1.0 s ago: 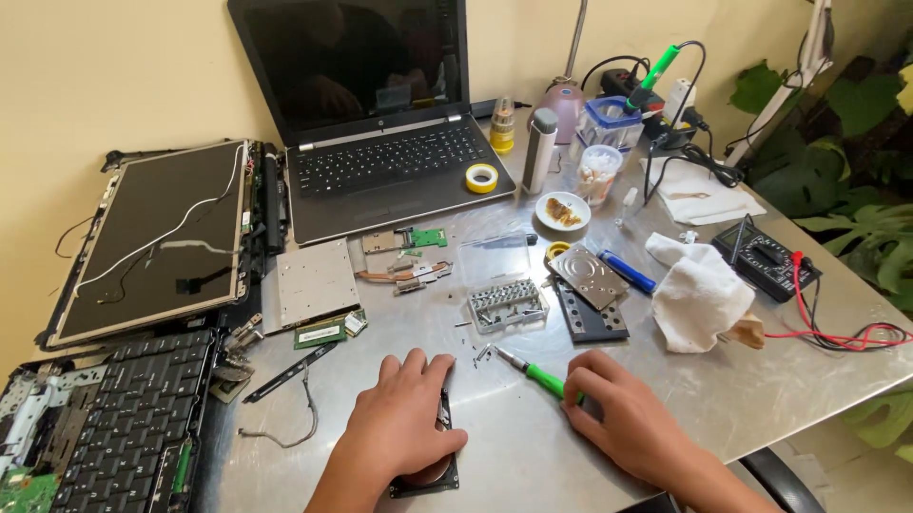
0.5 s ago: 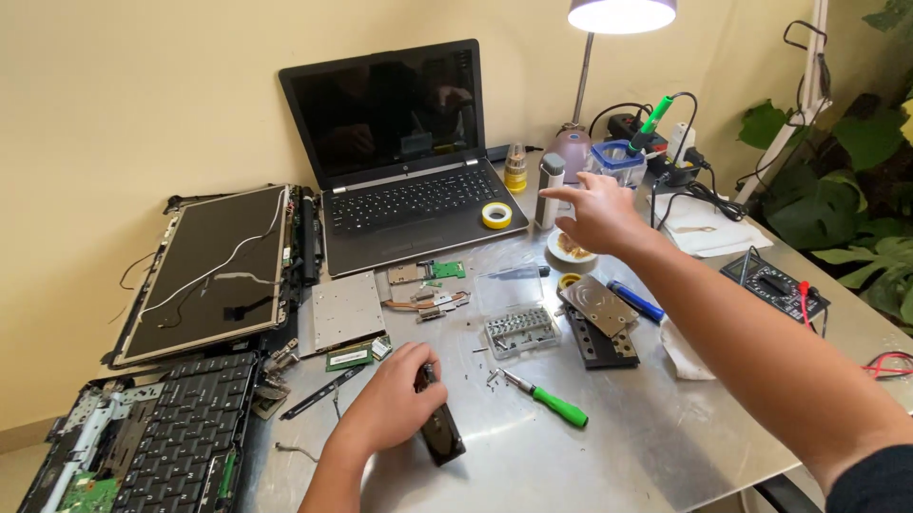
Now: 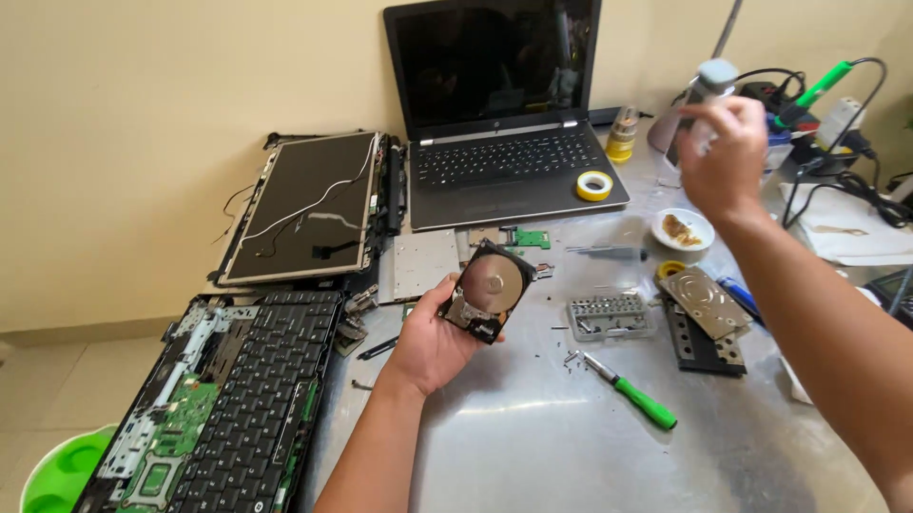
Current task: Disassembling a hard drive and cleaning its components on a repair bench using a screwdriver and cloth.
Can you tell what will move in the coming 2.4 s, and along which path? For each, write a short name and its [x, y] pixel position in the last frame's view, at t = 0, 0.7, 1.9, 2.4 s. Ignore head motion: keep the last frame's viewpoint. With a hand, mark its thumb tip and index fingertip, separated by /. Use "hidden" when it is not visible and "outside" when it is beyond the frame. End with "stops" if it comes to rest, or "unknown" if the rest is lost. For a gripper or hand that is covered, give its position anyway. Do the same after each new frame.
opened hard drive: [488, 291] [469, 278] [482, 295] [502, 315]
white and grey cleaner bottle: [696, 121] [577, 227] [577, 216] [776, 105]
left hand: [456, 281]/[474, 282] [450, 285]/[470, 252] [463, 305]/[486, 268] [494, 331]/[495, 263]
right hand: [680, 135]/[682, 111] [587, 234]/[563, 191] [588, 224]/[604, 198] [755, 131]/[789, 129]

